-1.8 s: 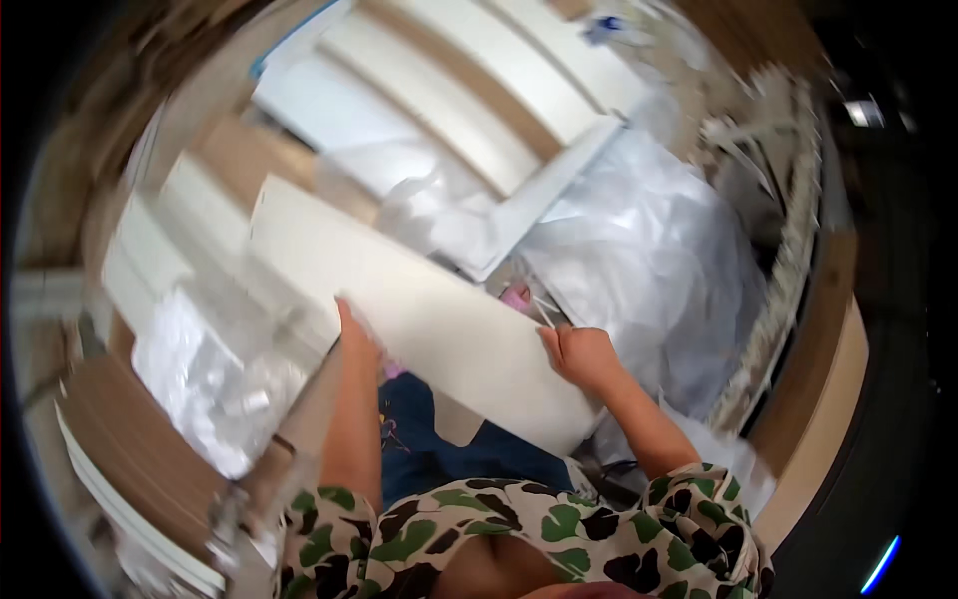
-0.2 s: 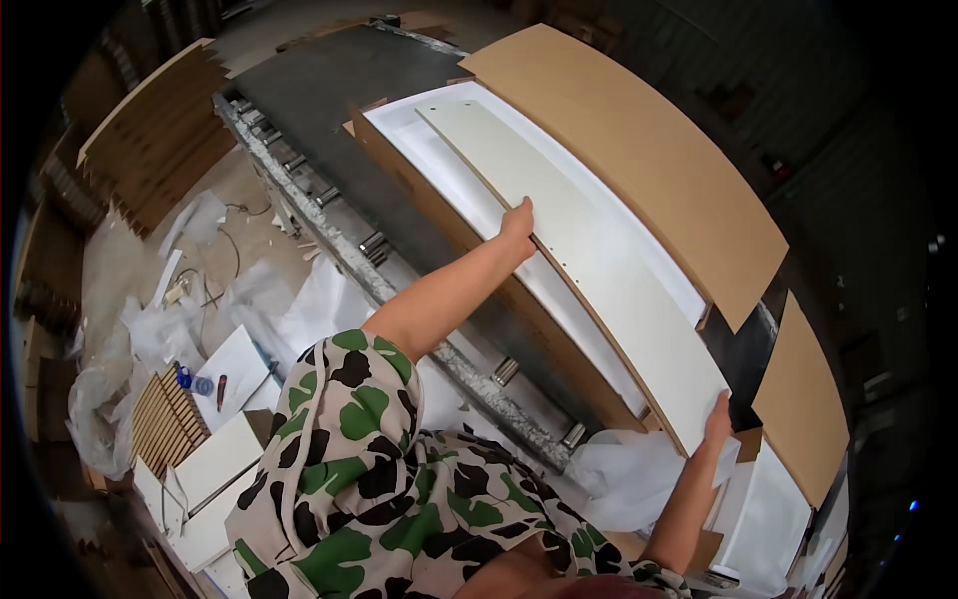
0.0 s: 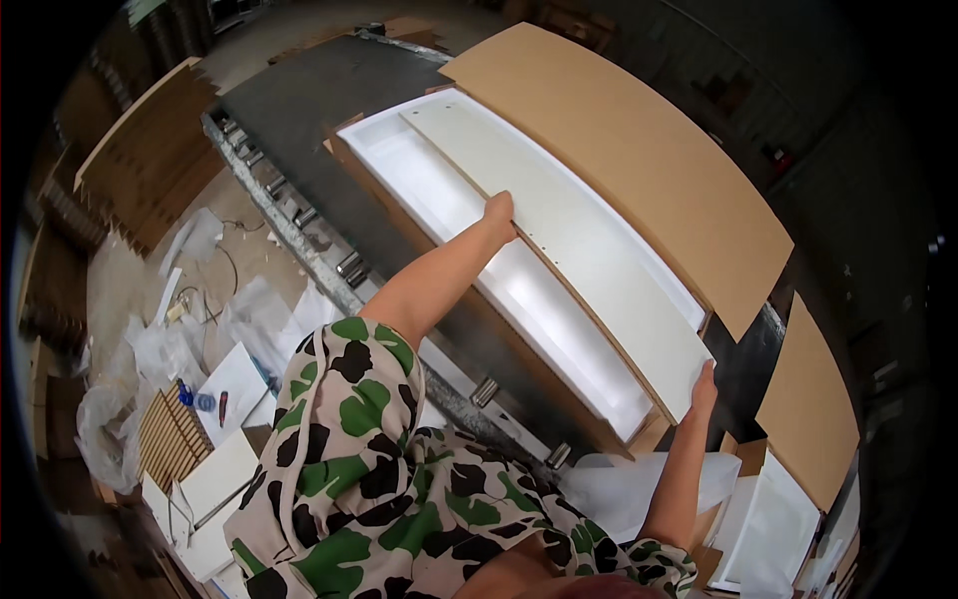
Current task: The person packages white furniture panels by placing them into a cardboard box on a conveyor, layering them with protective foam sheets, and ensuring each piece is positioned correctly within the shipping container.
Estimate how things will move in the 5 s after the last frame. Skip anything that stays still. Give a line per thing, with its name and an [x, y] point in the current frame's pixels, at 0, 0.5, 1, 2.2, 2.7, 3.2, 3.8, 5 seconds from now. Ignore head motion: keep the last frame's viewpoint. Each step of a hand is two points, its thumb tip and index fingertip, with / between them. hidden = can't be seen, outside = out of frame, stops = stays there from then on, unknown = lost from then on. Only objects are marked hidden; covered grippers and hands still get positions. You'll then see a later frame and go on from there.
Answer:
long white panel with holes along its edge: [576, 232] [568, 228] [568, 236] [589, 241] [594, 254] stops
foam-lined cardboard box: [539, 255] [539, 255] [539, 255] [568, 275] [587, 297] [581, 302] [627, 357] [627, 357]
left hand: [512, 196]/[519, 194] [503, 192]/[506, 201] [517, 246]/[502, 236] [467, 311]/[491, 273] [472, 294]/[485, 279] [491, 321]/[511, 288] outside [701, 519]/[711, 516]
right hand: [711, 356]/[692, 363] [683, 312]/[669, 341] [632, 331]/[647, 321] [572, 390]/[579, 365] [573, 414]/[584, 388] [664, 548]/[683, 548] outside outside

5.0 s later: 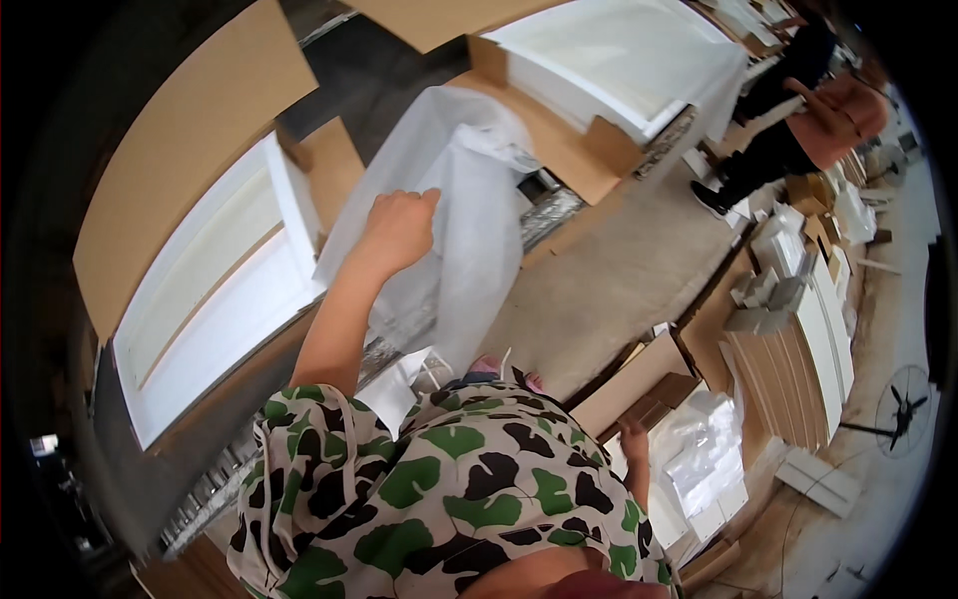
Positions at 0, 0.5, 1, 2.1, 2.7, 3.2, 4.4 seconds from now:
long white panel with a crosswise row of holes: [835, 314] [835, 314] [835, 314] [835, 314] [835, 314] [835, 314] [848, 292]
small white foam strip: hidden hidden hidden hidden [659, 443] [718, 416] [813, 277]
left hand: [433, 213]/[445, 189] [500, 196]/[492, 166] [655, 362]/[663, 344] [670, 338]/[666, 334] [678, 338]/[670, 332] [776, 283]/[772, 279] [817, 271]/[810, 259]
right hand: [619, 427]/[620, 425] [578, 485]/[578, 488] [596, 459]/[595, 459] [668, 440]/[663, 442] [645, 451]/[646, 459] [719, 404]/[712, 403] [818, 267]/[808, 269]

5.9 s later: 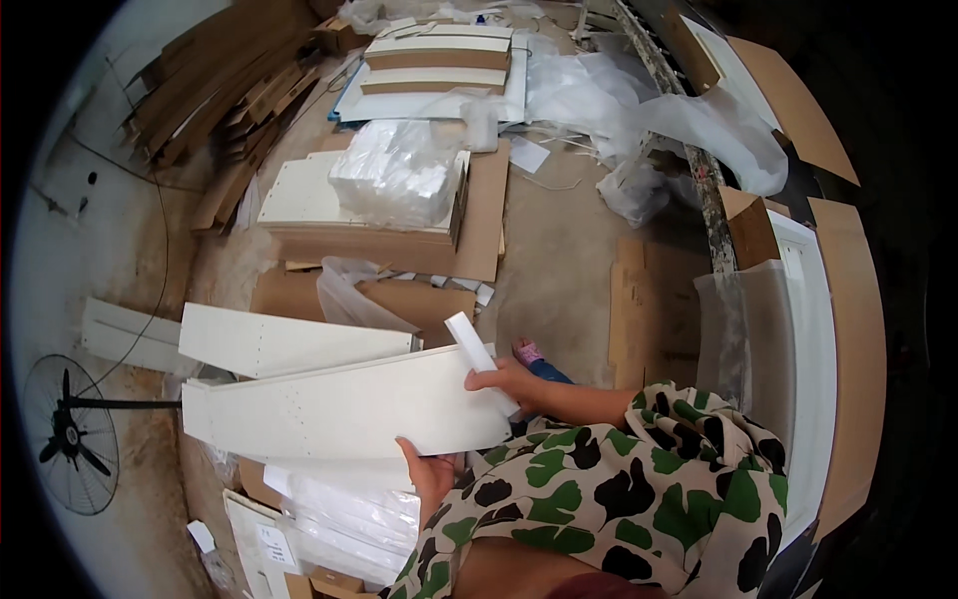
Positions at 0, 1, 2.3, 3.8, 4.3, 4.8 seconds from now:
long white panel with a crosswise row of holes: [344, 412] [482, 66] [725, 75] [708, 97] stops
small white foam strip: [481, 361] [629, 100] [773, 131] [743, 129] stops
left hand: [392, 441]/[409, 423] [389, 14]/[370, 23] [710, 47]/[710, 55] [683, 48]/[692, 49] [684, 50]/[689, 48] [681, 51]/[682, 47]
right hand: [470, 385]/[463, 384] [627, 104]/[613, 103] [775, 123]/[772, 133] [740, 125]/[748, 131] [741, 124]/[742, 141] [738, 122]/[740, 140]

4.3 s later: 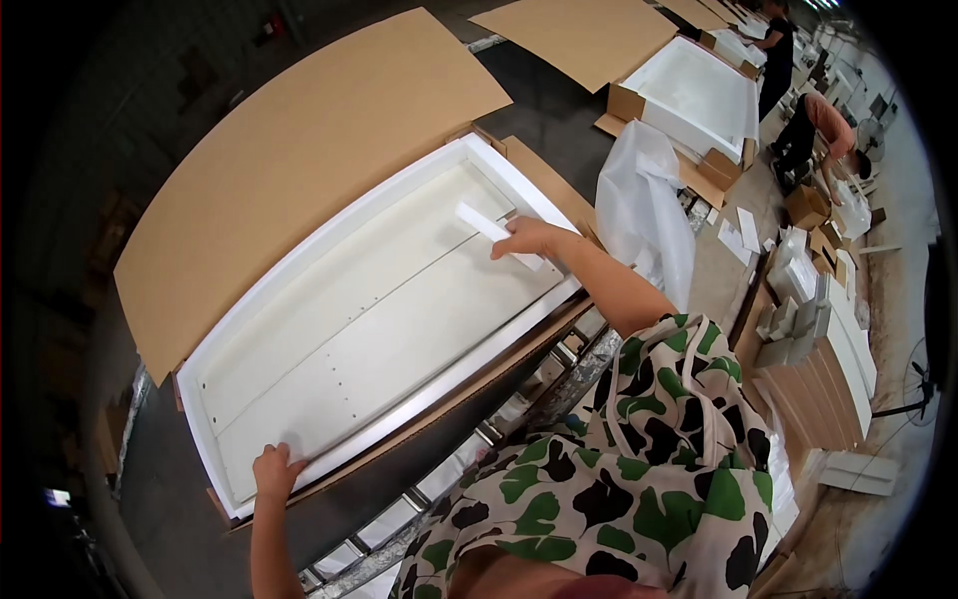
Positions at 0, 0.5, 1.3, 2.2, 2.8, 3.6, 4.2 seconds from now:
long white panel with a crosswise row of holes: [386, 356] [387, 356] [402, 350] [403, 336] [403, 336] hidden hidden
small white foam strip: [498, 237] [499, 240] [524, 254] [558, 216] [550, 235] hidden hidden
left hand: [300, 464]/[285, 459] [297, 468]/[280, 472] [314, 419]/[298, 389] [316, 448]/[300, 430] [480, 593]/[479, 592] [564, 565]/[567, 565] [561, 538]/[561, 541]
right hand: [496, 253]/[506, 242] [494, 260]/[502, 248] [535, 280]/[516, 240] [561, 222]/[561, 208] [536, 226]/[527, 220] [500, 575]/[490, 582] [467, 521]/[465, 519]

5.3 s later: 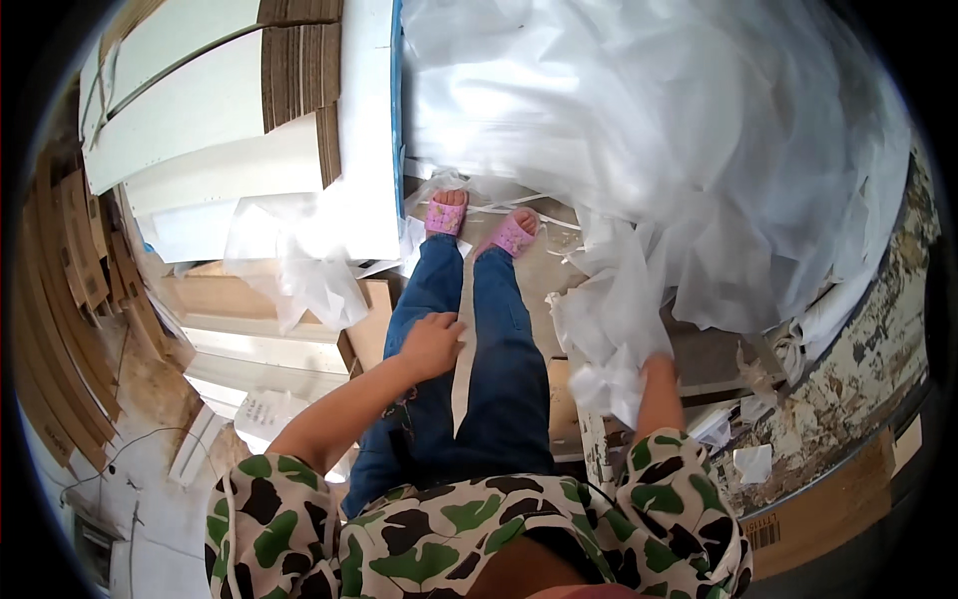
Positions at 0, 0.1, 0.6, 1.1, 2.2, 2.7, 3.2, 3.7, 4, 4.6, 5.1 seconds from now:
large translucent foam sheet: [659, 120] [659, 120] [656, 131] [693, 221] [513, 126] [587, 311] outside [618, 544] [543, 585] outside outside
left hand: [466, 353]/[469, 333] [456, 355]/[456, 335] [460, 345]/[456, 326] [456, 341]/[451, 322] [458, 305]/[434, 241] [477, 475]/[499, 465] outside outside [470, 591]/[548, 573] [635, 492]/[653, 474] unknown
right hand: [640, 359]/[647, 349] [659, 287]/[668, 272] [672, 109]/[672, 103] [603, 433]/[607, 435] [585, 400]/[606, 374] [601, 518]/[597, 516] outside [577, 590]/[586, 598] outside outside outside

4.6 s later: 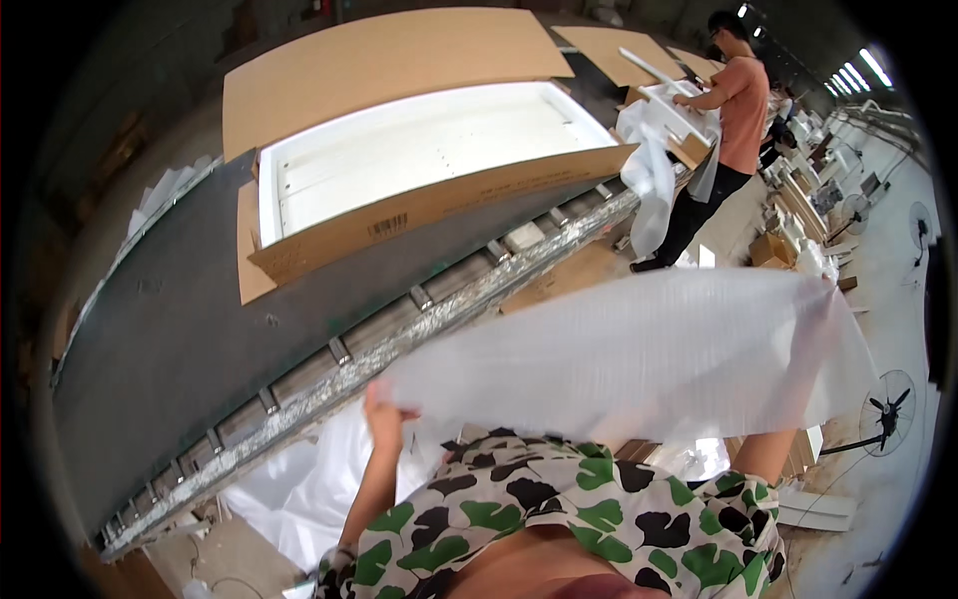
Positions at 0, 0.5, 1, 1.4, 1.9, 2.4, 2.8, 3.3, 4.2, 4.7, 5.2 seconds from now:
large translucent foam sheet: [621, 359] [442, 174] [430, 195] [445, 194] [445, 225] [448, 216] [448, 222] [420, 246] [373, 227] stops
left hand: [386, 395]/[380, 380] [205, 193]/[156, 181] [273, 158]/[263, 123] [328, 204]/[311, 178] [273, 245]/[244, 250] [270, 224]/[236, 252] [272, 222]/[242, 252] [286, 216]/[257, 247] [338, 305]/[320, 302] [524, 555]/[531, 558] [412, 528]/[418, 530]
right hand: [823, 300]/[816, 273] [732, 112]/[733, 97] [577, 98]/[588, 94] [565, 103]/[569, 82] [557, 127]/[561, 122] [564, 123]/[569, 126] [570, 126]/[573, 126] [579, 130]/[582, 129] [381, 162]/[367, 157] [333, 456]/[311, 463] [251, 491]/[239, 497]

